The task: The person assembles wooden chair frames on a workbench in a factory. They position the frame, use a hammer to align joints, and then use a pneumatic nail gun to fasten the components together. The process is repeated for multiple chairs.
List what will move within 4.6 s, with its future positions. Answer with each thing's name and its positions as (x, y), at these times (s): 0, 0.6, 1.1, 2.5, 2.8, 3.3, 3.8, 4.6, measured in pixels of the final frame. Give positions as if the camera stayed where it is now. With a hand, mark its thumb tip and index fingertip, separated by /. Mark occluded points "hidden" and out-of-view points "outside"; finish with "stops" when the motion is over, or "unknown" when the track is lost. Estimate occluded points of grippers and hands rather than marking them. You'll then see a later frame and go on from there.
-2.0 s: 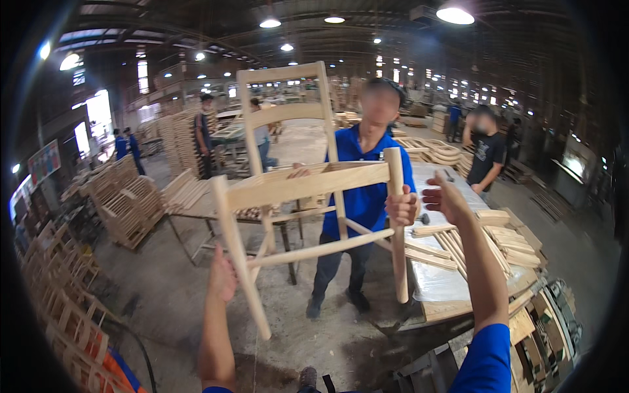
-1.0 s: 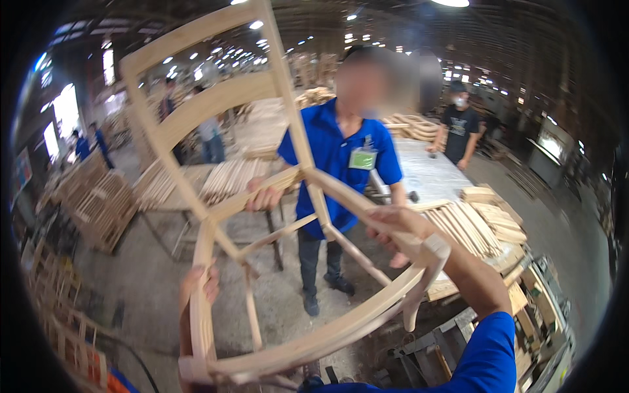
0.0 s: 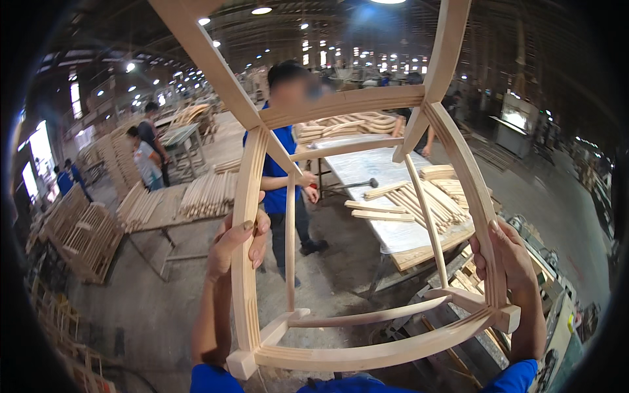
wooden chair frame: (364, 216) (520, 231) (588, 261) (553, 252) (548, 261) (544, 270) (546, 267) (527, 282)
left hand: (249, 222)/(267, 196) (468, 214)/(470, 177) (586, 210)/(580, 206) (545, 241)/(540, 245) (539, 254)/(532, 253) (530, 264)/(525, 264) (528, 259)/(525, 261) (506, 277)/(507, 270)
right hand: (497, 222)/(482, 228) (594, 289)/(585, 277) unknown

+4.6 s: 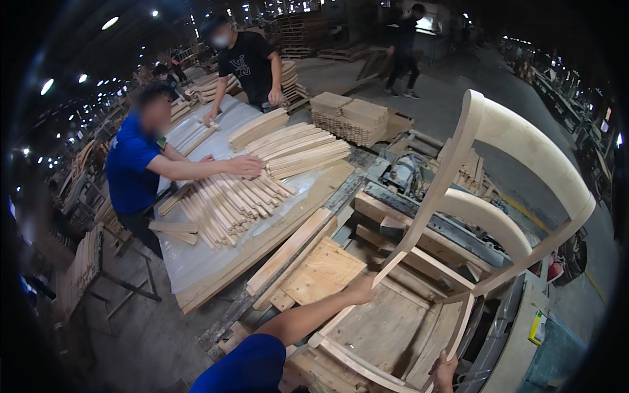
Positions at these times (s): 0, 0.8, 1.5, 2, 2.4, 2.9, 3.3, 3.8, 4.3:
wooden chair frame: (423, 290) (405, 293) (409, 297) (396, 283) (401, 279) (405, 283) (398, 287) (400, 310) (397, 305)
left hand: (374, 289)/(377, 272) (334, 297)/(345, 275) (335, 301)/(347, 277) (342, 295)/(344, 268) unknown
right hand: (441, 348)/(442, 350) (425, 355)/(429, 353) (425, 359)/(427, 358) (439, 354)/(427, 358) (440, 349)/(427, 352) (441, 349)/(424, 351) (431, 354)/(429, 354) (428, 366)/(432, 362) (428, 363)/(423, 360)

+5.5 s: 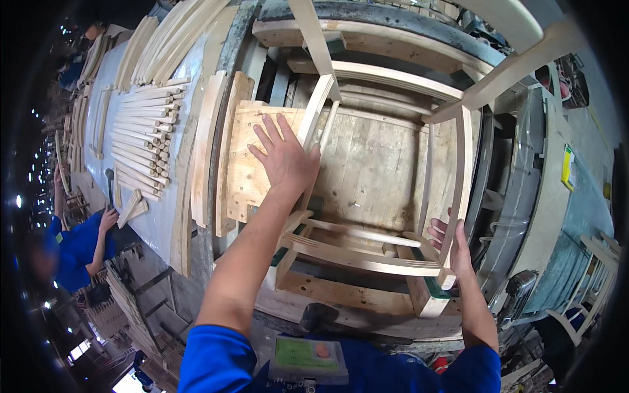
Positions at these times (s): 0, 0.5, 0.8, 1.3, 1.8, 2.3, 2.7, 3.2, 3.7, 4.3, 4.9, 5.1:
black rubber mallet: (339, 324) (339, 324) (339, 324) (339, 324) (339, 324) (339, 324) (339, 324) (339, 324) (336, 328) (452, 361) (532, 330) (518, 391)
left hand: (313, 149)/(276, 119) (310, 139)/(272, 112) (306, 139)/(268, 112) (309, 137)/(272, 111) (309, 138)/(270, 111) (309, 139)/(272, 112) (309, 139)/(273, 112) (310, 149)/(279, 127) (281, 275)/(270, 260) (345, 264)/(336, 239) (332, 262)/(321, 239) (348, 264)/(340, 240)
right hand: (466, 224)/(443, 218) (468, 227)/(447, 220) (497, 300)/(506, 292) (492, 325)/(498, 322) (490, 322)/(498, 319) (488, 322)/(499, 320) (486, 322)/(499, 319) (494, 324)/(506, 319) (394, 332)/(405, 323) (447, 355)/(449, 347) (524, 315)/(513, 321) (518, 359)/(509, 358)

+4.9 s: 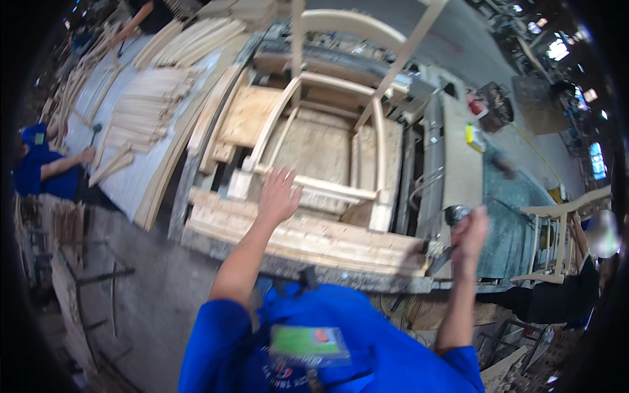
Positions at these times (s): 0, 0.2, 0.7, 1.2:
black rubber mallet: (482, 196) (508, 232) (355, 256) (341, 253)
left hand: (305, 187)/(299, 170) (318, 187)/(313, 169) (314, 184)/(312, 168) (306, 190)/(303, 170)
right hand: (476, 217)/(470, 228) (491, 241)/(483, 252) (377, 271)/(384, 265) (407, 254)/(418, 246)

